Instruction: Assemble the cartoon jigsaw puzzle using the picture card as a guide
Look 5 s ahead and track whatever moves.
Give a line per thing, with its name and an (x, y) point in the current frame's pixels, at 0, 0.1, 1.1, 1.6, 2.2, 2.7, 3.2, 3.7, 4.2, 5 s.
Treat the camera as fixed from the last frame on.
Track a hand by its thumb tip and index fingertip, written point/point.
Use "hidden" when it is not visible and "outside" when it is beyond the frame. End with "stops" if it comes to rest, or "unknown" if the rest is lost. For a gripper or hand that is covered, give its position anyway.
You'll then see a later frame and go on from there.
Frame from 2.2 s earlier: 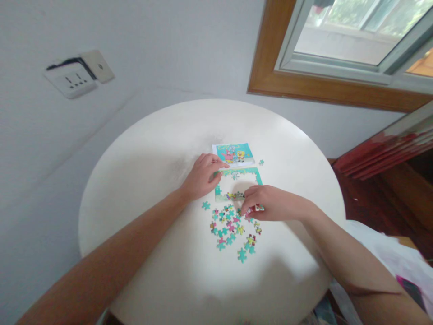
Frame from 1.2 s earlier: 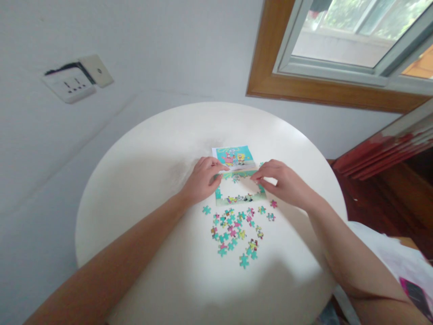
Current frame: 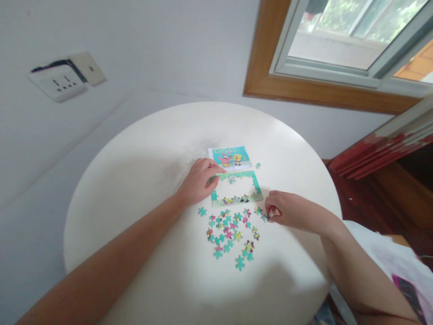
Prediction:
blue-gray patterned puzzle piece: (266, 217) (266, 216) (234, 177) (233, 181) (238, 180) (238, 183) (234, 188) (234, 192) stops
left hand: (217, 177)/(226, 173) (217, 177)/(226, 173) (226, 177)/(227, 178) (228, 178)/(226, 182) (220, 175)/(224, 175) (219, 178)/(227, 176) (221, 184)/(231, 183) (223, 191)/(231, 191) (223, 193)/(232, 196) (215, 180)/(225, 180)
right hand: (274, 218)/(269, 218) (274, 218)/(267, 218) (235, 176)/(237, 180) (234, 184)/(236, 189) (240, 177)/(243, 185) (241, 180)/(243, 186) (240, 191)/(239, 193) (237, 193)/(240, 193) (237, 193)/(240, 193) (244, 193)/(236, 195)

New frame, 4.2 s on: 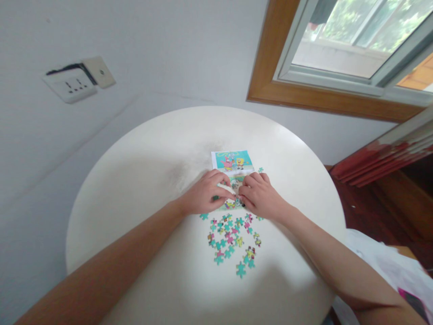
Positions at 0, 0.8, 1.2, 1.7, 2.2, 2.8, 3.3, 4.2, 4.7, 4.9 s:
left hand: (225, 197)/(234, 201) (217, 184)/(228, 184) stops
right hand: (239, 198)/(243, 198) (246, 197)/(238, 200) (247, 196)/(240, 199) (245, 222)/(240, 223) (244, 224)/(242, 224) (241, 234)/(236, 233) (241, 232)/(237, 233) (270, 214)/(264, 219) (268, 215)/(263, 218) (254, 220)/(247, 220)

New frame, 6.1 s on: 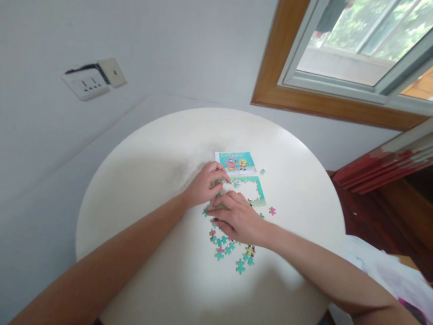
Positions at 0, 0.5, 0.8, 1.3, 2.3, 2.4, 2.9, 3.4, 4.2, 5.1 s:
pink puzzle piece: (272, 211) (272, 211) (272, 211) (272, 211) (272, 211) (272, 211) (273, 209) (272, 209) (260, 203) (229, 197)
left hand: (219, 182)/(230, 184) (219, 181)/(230, 183) (218, 180)/(228, 183) (218, 180)/(228, 183) (219, 181)/(228, 183) (219, 181)/(228, 183) (219, 180)/(228, 183) (219, 180)/(228, 183) (226, 188)/(235, 185) (224, 205)/(232, 178)
right hand: (215, 224)/(206, 217) (224, 245)/(217, 236) (222, 240)/(220, 235) (222, 240)/(220, 235) (227, 235)/(223, 227) (245, 214)/(241, 211) (275, 210)/(272, 211) (277, 210)/(272, 211) (264, 205)/(259, 206) (229, 194)/(226, 196)

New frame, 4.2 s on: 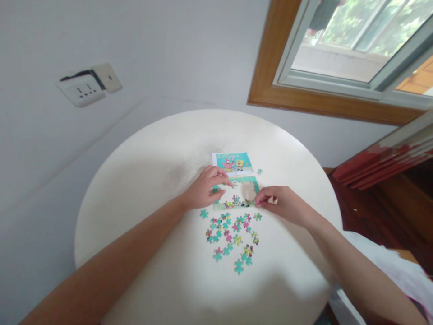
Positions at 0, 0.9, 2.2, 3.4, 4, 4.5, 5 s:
pink puzzle piece: (257, 203) (226, 198) stops
left hand: (223, 190)/(232, 186) (221, 206)/(229, 179) (221, 207)/(228, 179) (220, 200)/(229, 180) (217, 201)/(229, 181) (212, 198)/(230, 183) (213, 201)/(230, 183)
right hand: (261, 205)/(256, 206) (226, 196)/(223, 198) (229, 197)/(225, 199) (228, 203)/(228, 204) (242, 200)/(243, 200) (269, 206)/(271, 207) (266, 205)/(269, 207)

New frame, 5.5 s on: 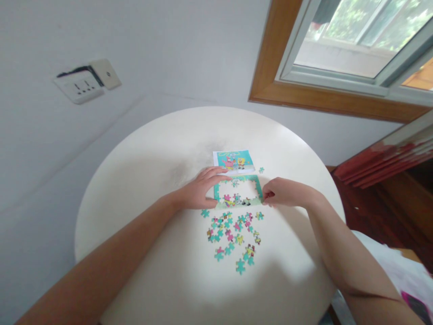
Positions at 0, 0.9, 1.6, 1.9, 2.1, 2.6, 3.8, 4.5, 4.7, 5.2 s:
left hand: (214, 200)/(231, 182) (214, 194)/(230, 182) (212, 190)/(227, 183) stops
right hand: (269, 203)/(270, 206) (259, 208)/(253, 216) (246, 235)/(239, 239) (244, 240)/(238, 242) (244, 241)/(240, 242) (234, 228)/(230, 231) (214, 230)/(214, 218) (217, 226)/(213, 218) (217, 226)/(213, 218) (216, 226)/(214, 226)

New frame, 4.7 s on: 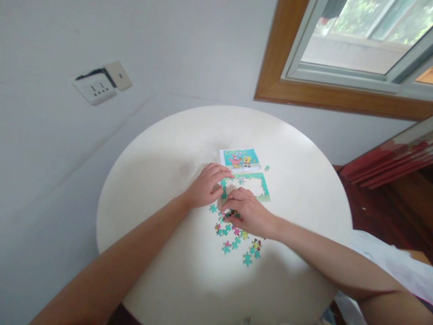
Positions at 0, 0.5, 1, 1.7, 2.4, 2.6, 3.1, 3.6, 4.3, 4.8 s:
teal and pink puzzle piece: (221, 217) (220, 218) (218, 220) (239, 186) (236, 191) (234, 192) (232, 191) (235, 183) stops
left hand: (219, 187)/(234, 180) (218, 187)/(234, 180) (219, 187)/(235, 180) (226, 188)/(234, 184) (227, 195)/(235, 197) (227, 195)/(235, 196) (227, 194)/(235, 196) (234, 187)/(235, 186) (230, 181)/(230, 183) (233, 183)/(230, 186)
right hand: (225, 220)/(221, 213) (224, 220)/(222, 220) (221, 221)/(219, 222) (242, 186)/(239, 188) (241, 192)/(238, 193) (238, 192)/(235, 192) (238, 191)/(234, 192) (237, 184)/(239, 185) (251, 178)/(246, 178) (248, 182)/(244, 183)

